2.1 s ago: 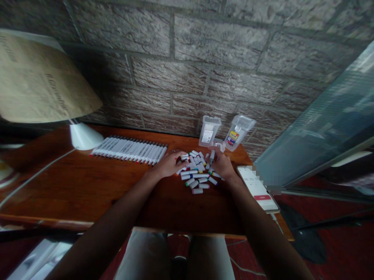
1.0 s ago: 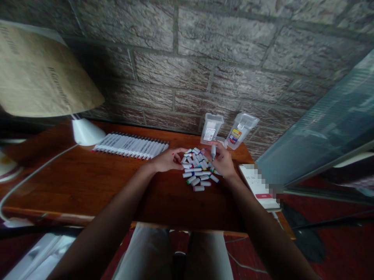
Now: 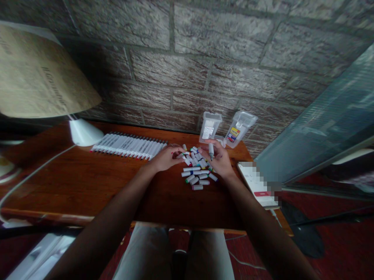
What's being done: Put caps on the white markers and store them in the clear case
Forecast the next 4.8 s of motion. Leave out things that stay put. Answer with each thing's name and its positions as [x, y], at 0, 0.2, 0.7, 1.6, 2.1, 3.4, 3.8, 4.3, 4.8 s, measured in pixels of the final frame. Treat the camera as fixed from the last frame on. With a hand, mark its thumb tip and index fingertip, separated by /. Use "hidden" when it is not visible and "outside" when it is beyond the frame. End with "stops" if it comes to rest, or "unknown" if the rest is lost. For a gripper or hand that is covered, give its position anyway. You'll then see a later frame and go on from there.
white cap with blue end: hidden hidden hidden hidden hidden [191, 155] [187, 145] [190, 153] [189, 152]
left hand: [185, 162]/[187, 156] [184, 159]/[185, 156] [185, 154]/[185, 145] [186, 154]/[188, 151] [193, 157]/[188, 151] [195, 158]/[196, 153] [191, 150]/[189, 144] [193, 156]/[194, 149] [194, 157]/[195, 151]
right hand: [199, 153]/[204, 144] [200, 153]/[204, 143] [199, 153]/[203, 144] [197, 157]/[203, 144] [197, 156]/[202, 145] [198, 153]/[201, 145] [210, 142]/[209, 152] [211, 145]/[214, 153] [210, 145]/[215, 153]

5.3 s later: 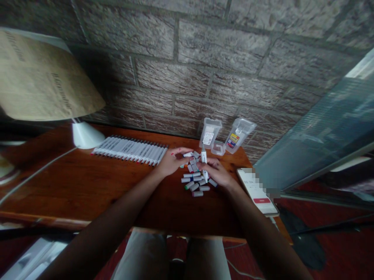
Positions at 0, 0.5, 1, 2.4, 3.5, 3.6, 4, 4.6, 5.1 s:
white marker: [205, 166] [203, 164] [204, 162] [218, 154] [215, 151] [215, 148] [215, 152] [209, 156] [221, 150]
right hand: [197, 164]/[198, 169] [195, 165]/[195, 171] [195, 165]/[193, 162] [205, 153]/[205, 152] [208, 151]/[212, 145] [208, 149]/[210, 145] [204, 154]/[202, 162] [199, 157]/[197, 163] [208, 151]/[209, 160]

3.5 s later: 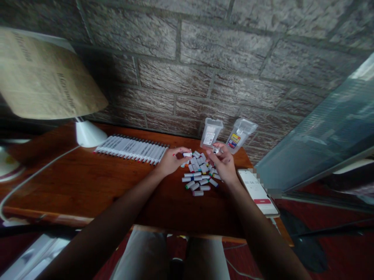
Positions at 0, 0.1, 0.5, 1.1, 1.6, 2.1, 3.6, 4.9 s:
white marker: [216, 151] [216, 148] [216, 152] [210, 155] [222, 150] [215, 155] [224, 148] [210, 155]
right hand: [209, 150]/[213, 144] [209, 149]/[211, 144] [204, 153]/[202, 161] [200, 157]/[198, 162] [209, 151]/[209, 160] [204, 154]/[201, 154] [213, 146]/[212, 153] [198, 157]/[197, 152]

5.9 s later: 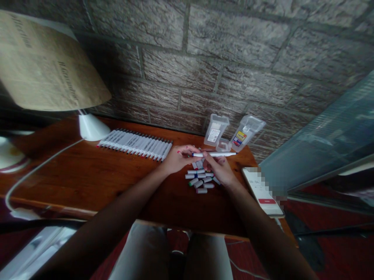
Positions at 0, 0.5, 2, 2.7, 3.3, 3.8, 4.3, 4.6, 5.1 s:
white marker: [219, 154] [225, 152] [225, 156] [222, 153] [222, 154] [227, 152] [221, 144] [217, 142] [216, 141]
white cap with blue end: [198, 155] [204, 150] [204, 155] [200, 149] [200, 153] [208, 154] [210, 161] [209, 161] [217, 157]
left hand: [202, 159]/[200, 153] [200, 153]/[200, 149] [203, 156]/[203, 153] [201, 156]/[200, 149] [201, 159]/[201, 153] [203, 159]/[205, 152] [210, 170]/[205, 168] [207, 171]/[200, 170] [204, 162]/[195, 162]
right hand: [205, 151]/[202, 160] [212, 148]/[204, 148] [209, 149]/[204, 152] [212, 146]/[206, 150] [209, 150]/[204, 153] [213, 145]/[213, 157] [210, 147]/[204, 153] [206, 149]/[201, 154] [215, 144]/[210, 144]

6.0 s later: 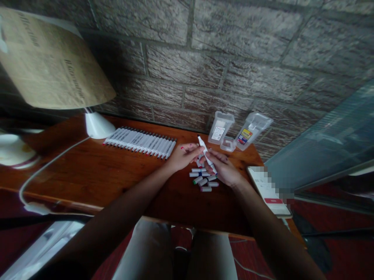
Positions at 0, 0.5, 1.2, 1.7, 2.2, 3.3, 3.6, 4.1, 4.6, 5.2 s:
white marker: [205, 150] [204, 146] [194, 139] [193, 138] [193, 140] [191, 132] [191, 134] [191, 136] [194, 139] [202, 145]
white cap with blue end: [213, 167] [207, 165] [201, 154] [201, 153] [201, 151] hidden hidden hidden [185, 154] hidden
white cap with blue end: [206, 173] [206, 173] [206, 173] [206, 173] [206, 173] [206, 173] [206, 173] [205, 173] [207, 172] [219, 145]
left hand: [206, 147]/[200, 155] [205, 153]/[206, 148] [197, 139]/[196, 139] [197, 142]/[197, 141] [200, 143]/[198, 143] [196, 137]/[193, 138] [195, 135]/[195, 139] [195, 136]/[195, 141] [196, 137]/[198, 142] [204, 149]/[200, 152]
right hand: [205, 153]/[201, 157] [202, 161]/[199, 146] [202, 160]/[200, 152] [201, 158]/[198, 152] [202, 154]/[199, 153] [223, 150]/[221, 149] [214, 157]/[212, 157] [202, 173]/[201, 172] [204, 176]/[202, 175] [223, 144]/[220, 141]

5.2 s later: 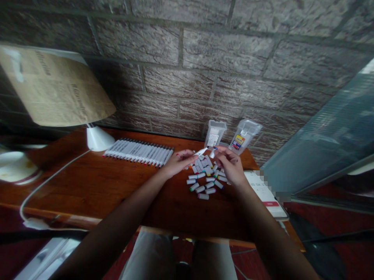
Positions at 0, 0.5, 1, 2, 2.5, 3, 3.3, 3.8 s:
white marker: [197, 155] [197, 158] [199, 158] [198, 161] [200, 160] [207, 158] [214, 154] [224, 158]
white cap with blue end: hidden hidden hidden [187, 163] [189, 163] [190, 164] [200, 164] [210, 169]
white cap with blue end: [213, 154] [218, 151] [215, 150] [213, 157] [214, 156] [223, 151] [230, 146] [238, 147]
left hand: [199, 158]/[196, 161] [199, 161]/[197, 163] [199, 162]/[197, 162] [198, 166]/[198, 162] [200, 166]/[201, 164] [200, 165]/[199, 167] [202, 170]/[200, 170] [200, 166]/[200, 168]
right hand: [215, 153]/[214, 150] [218, 150]/[219, 149] [215, 152]/[215, 148] [206, 158]/[207, 162] [203, 161]/[204, 159] [209, 156]/[209, 154] [221, 149]/[218, 149] [247, 143]/[231, 154]

